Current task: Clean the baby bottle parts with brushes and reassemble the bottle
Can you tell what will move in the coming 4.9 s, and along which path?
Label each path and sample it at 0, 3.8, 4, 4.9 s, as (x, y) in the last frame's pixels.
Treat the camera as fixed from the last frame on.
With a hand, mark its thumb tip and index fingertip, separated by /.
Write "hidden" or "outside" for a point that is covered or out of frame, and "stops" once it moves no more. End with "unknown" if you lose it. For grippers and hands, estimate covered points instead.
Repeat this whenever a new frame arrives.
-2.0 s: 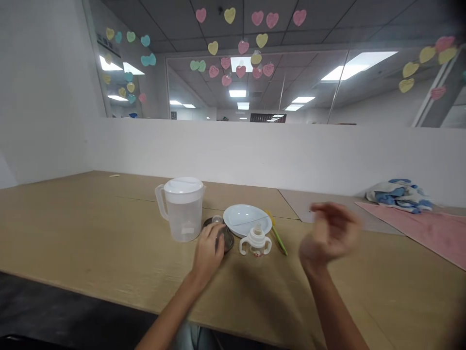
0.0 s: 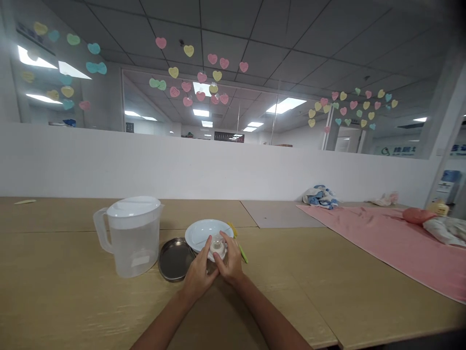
clear bottle cap: (218, 242) (207, 234) stops

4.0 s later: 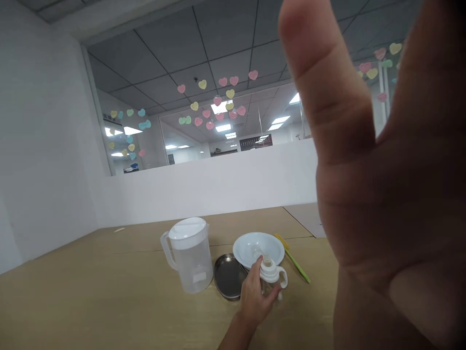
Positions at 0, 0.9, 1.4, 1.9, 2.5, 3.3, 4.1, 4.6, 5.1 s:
white screw collar ring: hidden hidden (266, 266) (267, 267) (265, 263) (264, 266) (263, 263) (265, 257) (276, 240)
clear nipple with weighted straw: hidden hidden (266, 259) (267, 260) (264, 257) (263, 259) (263, 257) (266, 250) (281, 236)

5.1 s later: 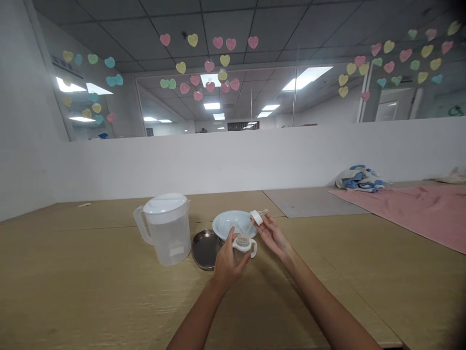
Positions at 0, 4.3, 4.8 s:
white screw collar ring: (256, 218) (274, 204) (257, 199)
clear nipple with weighted straw: (261, 214) (272, 204) (253, 199)
left hand: (248, 254)/(234, 227) (15, 335)/outside (237, 247)/(235, 231)
right hand: (264, 218)/(263, 214) (277, 222)/(278, 216) (260, 200)/(263, 199)

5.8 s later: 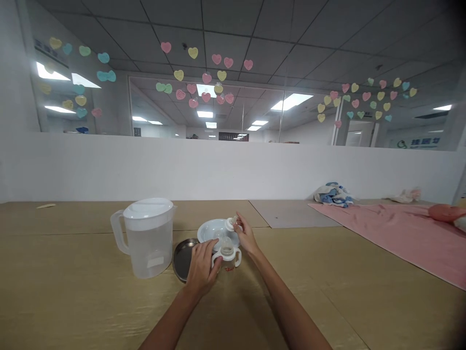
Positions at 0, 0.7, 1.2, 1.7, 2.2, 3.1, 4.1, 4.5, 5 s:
white screw collar ring: (230, 225) (219, 241) (209, 250) (211, 254) (206, 239) (212, 242) (219, 240) stops
clear nipple with weighted straw: (234, 221) (225, 240) (216, 253) (219, 252) (238, 230) hidden hidden hidden hidden
left hand: (219, 257)/(219, 241) (220, 256)/(213, 238) (213, 259)/(206, 237) (216, 262)/(209, 241) (209, 246)/(201, 232) (210, 247)/(208, 241) (214, 262)/(217, 250) (194, 243)/(187, 233) (169, 236)/(129, 242)
right hand: (234, 223)/(234, 216) (222, 239)/(220, 228) (213, 250)/(205, 246) (219, 245)/(211, 246) (239, 219)/(234, 225) (230, 239)/(230, 240) (228, 239)/(225, 236) (230, 240)/(227, 238) (234, 235)/(230, 239)

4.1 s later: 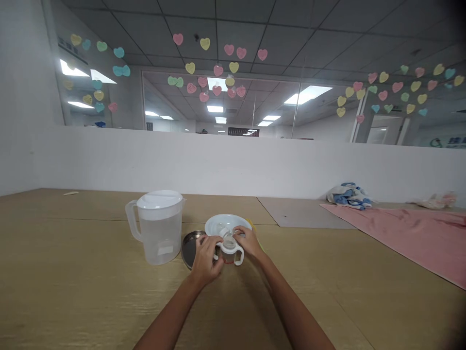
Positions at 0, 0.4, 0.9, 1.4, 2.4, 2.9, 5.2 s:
translucent plastic pitcher with lid: (161, 227) (161, 227) (160, 223) (165, 219) (190, 217) (192, 214) hidden
yellow sponge brush with green handle: (253, 228) (253, 228) (253, 228) (253, 228) (253, 228) (253, 228) (257, 240)
left hand: (220, 255)/(224, 244) (202, 236)/(195, 225) (179, 228)/(142, 230) (183, 229)/(156, 221) (197, 231)/(179, 218) (196, 233)/(166, 222) unknown
right hand: (235, 235)/(232, 231) (237, 236)/(234, 233) (241, 231)/(237, 235) (241, 236)/(238, 236) (241, 236)/(238, 239) (240, 236)/(238, 239) (257, 240)/(255, 242)

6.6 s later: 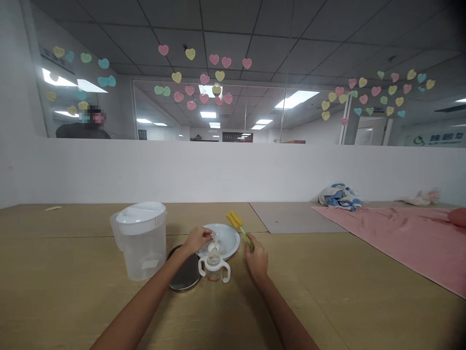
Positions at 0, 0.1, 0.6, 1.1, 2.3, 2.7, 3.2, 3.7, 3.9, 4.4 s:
clear nipple with weighted straw: (214, 236) (214, 232) (207, 211) (183, 219) (186, 251) (184, 252) (182, 251) (182, 251) (182, 251) hidden
yellow sponge brush with green handle: (242, 232) (238, 231) (232, 234) (227, 237) (233, 233) (233, 239) (232, 240) (230, 241) stops
left hand: (212, 237)/(215, 241) (214, 233)/(215, 239) (211, 214)/(213, 216) (189, 221)/(187, 221) (183, 257)/(187, 256) (184, 259)/(186, 262) (186, 257)/(188, 256) (186, 258)/(189, 257) (186, 251)/(190, 250) (207, 242)/(210, 234)
right hand: (250, 244)/(246, 235) (245, 243)/(241, 234) (242, 247)/(233, 240) (240, 248)/(229, 241) (243, 248)/(236, 239) (248, 246)/(237, 241) (247, 244)/(236, 241) (243, 247)/(232, 241) stops

